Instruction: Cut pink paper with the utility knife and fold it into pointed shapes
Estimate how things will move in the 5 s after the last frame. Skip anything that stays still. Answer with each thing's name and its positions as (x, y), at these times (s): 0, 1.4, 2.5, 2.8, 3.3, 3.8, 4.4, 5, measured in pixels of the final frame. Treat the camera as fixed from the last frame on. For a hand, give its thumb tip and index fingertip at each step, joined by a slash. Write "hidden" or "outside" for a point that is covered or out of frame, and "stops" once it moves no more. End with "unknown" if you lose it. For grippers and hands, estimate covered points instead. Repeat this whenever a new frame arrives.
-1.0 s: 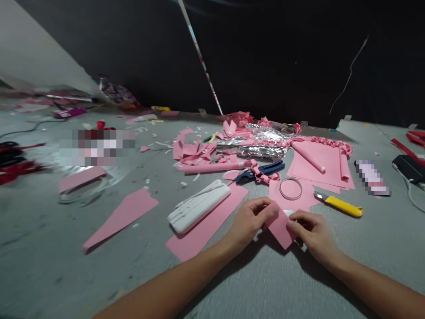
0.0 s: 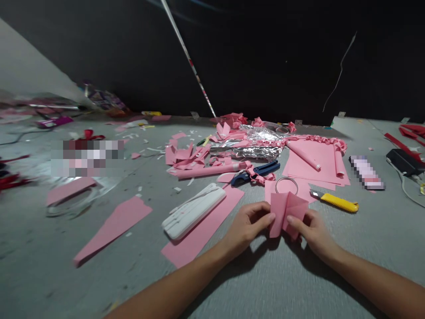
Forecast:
small folded pink paper: (287, 214) (281, 229) (287, 231) (286, 231) (284, 235) (284, 242) (280, 230) (276, 220)
left hand: (280, 214)/(276, 220) (279, 219)/(278, 197) (282, 218)/(276, 228) (281, 217)/(278, 226) (282, 218)/(275, 232) (284, 224)/(273, 239) (276, 211)/(268, 225) (272, 205)/(262, 220)
right hand: (286, 217)/(288, 229) (280, 220)/(282, 224) (279, 226)/(276, 239) (282, 222)/(278, 240) (283, 219)/(290, 241) (285, 218)/(291, 240) (281, 220)/(285, 238) (280, 220)/(291, 239)

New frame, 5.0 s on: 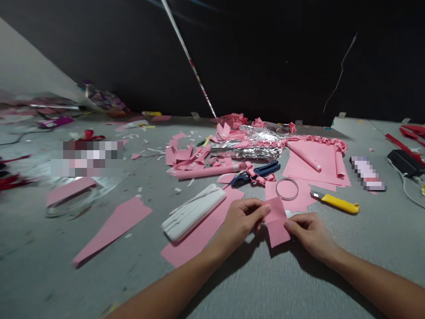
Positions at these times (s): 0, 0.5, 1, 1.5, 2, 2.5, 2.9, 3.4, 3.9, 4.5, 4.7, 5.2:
small folded pink paper: (276, 222) (274, 216) (277, 218) (285, 213) (287, 215) (276, 219) (285, 234) (280, 243) (284, 246) stops
left hand: (272, 206)/(262, 222) (268, 201)/(259, 216) (271, 204)/(262, 217) (285, 221)/(283, 223) (285, 220)/(281, 226) (278, 213)/(281, 217) (282, 225)/(279, 229) (276, 226)/(260, 235) (266, 240)/(284, 231) (267, 253)/(282, 247) (273, 259)/(285, 246) (272, 260)/(279, 256)
right hand: (280, 222)/(291, 241) (279, 222)/(281, 239) (282, 221)/(285, 234) (293, 211)/(290, 222) (293, 211)/(291, 223) (286, 218)/(283, 215) (296, 220)/(295, 194) (295, 243)/(281, 247) (300, 252)/(281, 247) (297, 240)/(280, 242) (297, 240)/(279, 239) (298, 239)/(282, 241)

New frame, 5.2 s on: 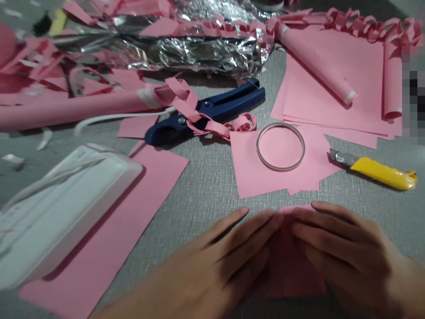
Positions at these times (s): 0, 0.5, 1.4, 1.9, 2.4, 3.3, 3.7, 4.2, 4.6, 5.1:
small folded pink paper: (288, 255) (289, 259) (290, 258) (289, 256) (289, 252) (288, 255) (293, 251) (297, 256) (294, 253) (292, 252)
left hand: (261, 277)/(273, 253) (251, 257)/(282, 238) (270, 276)/(284, 235) (277, 275)/(285, 234) (282, 284)/(284, 232) (282, 279)/(282, 241) (283, 273)/(281, 236) (288, 283)/(289, 232) (287, 276)/(290, 228) (289, 279)/(289, 228)
right hand: (309, 251)/(279, 258) (318, 249)/(293, 248) (317, 250)/(293, 247) (317, 251)/(292, 247) (306, 242)/(285, 233) (307, 242)/(286, 238) (307, 226)/(314, 219) (316, 227)/(295, 226) (317, 240)/(296, 244) (318, 245)/(294, 246)

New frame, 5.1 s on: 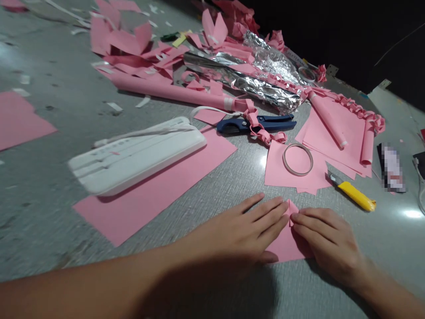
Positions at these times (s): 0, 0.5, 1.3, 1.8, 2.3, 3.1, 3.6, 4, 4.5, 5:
left hand: (282, 256)/(288, 218) (282, 253)/(289, 218) (281, 254)/(291, 219) (283, 251)/(288, 220) (284, 248)/(289, 219) (283, 245)/(288, 220) (293, 255)/(298, 218) (290, 245)/(295, 208) (285, 269)/(299, 206) (274, 264)/(283, 221)
right hand: (307, 234)/(290, 231) (307, 233)/(289, 231) (308, 236)/(289, 231) (308, 234)/(294, 220) (304, 232)/(292, 222) (311, 240)/(305, 241) (303, 235)/(295, 226) (303, 236)/(294, 227) (300, 240)/(286, 228) (298, 239)/(284, 229)

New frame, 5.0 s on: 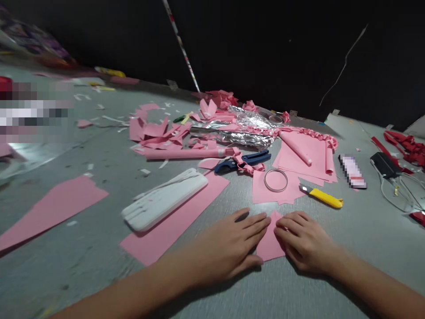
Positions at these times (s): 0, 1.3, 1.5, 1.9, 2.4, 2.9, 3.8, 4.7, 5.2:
small folded pink paper: (272, 238) (261, 237) (260, 232) (259, 227) (258, 226) (260, 219) (259, 219) (259, 219) (261, 222)
left hand: (265, 262)/(270, 230) (274, 267)/(266, 254) (264, 252)/(267, 249) (256, 258)/(264, 247) (260, 259)/(267, 243) (258, 226)/(259, 232) (258, 242)/(269, 237) (256, 246)/(266, 242) (259, 253)/(265, 248)
right hand: (284, 241)/(272, 235) (283, 240)/(269, 240) (284, 240)/(270, 237) (286, 239)/(271, 238) (284, 239)/(272, 238) (285, 237)/(275, 241) (292, 235)/(278, 239) (275, 230)/(274, 239) (284, 234)/(272, 236)

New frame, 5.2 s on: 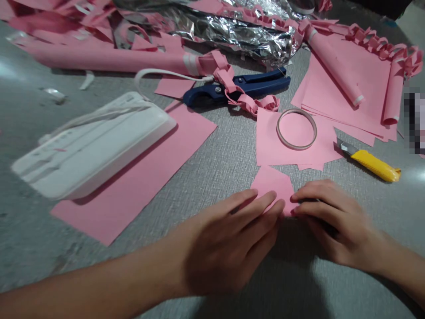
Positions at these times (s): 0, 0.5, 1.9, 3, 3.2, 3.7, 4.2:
right hand: (307, 216)/(291, 220) (319, 218)/(300, 225) (309, 225)/(291, 225) (312, 226)/(290, 222) (312, 227)/(290, 224) (306, 229)/(287, 225) (301, 226)/(286, 221)

